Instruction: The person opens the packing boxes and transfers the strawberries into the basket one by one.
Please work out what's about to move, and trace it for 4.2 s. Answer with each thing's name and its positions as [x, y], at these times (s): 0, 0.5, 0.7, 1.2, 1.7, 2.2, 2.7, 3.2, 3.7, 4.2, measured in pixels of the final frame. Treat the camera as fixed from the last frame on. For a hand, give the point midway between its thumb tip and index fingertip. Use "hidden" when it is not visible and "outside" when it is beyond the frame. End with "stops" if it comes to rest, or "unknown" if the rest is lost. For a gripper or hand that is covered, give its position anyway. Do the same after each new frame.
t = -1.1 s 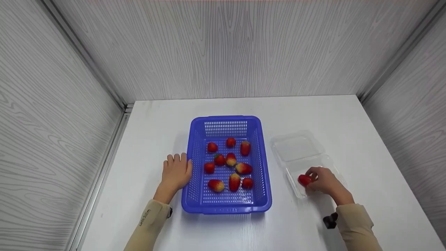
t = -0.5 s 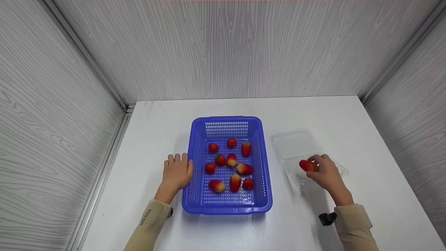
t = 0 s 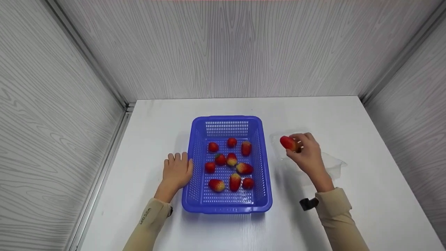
red strawberry with yellow end: [289, 144] [247, 145] [236, 148] [224, 160] [226, 171] stops
clear plastic clamshell box: [307, 158] [307, 158] [307, 158] [307, 158] [307, 158] [307, 158] [307, 158] [307, 158] [306, 160] [295, 154]
right hand: [286, 141] [243, 143] [233, 146] [221, 159] [224, 167] [223, 165] [230, 150] [287, 150] [303, 174] [283, 172]

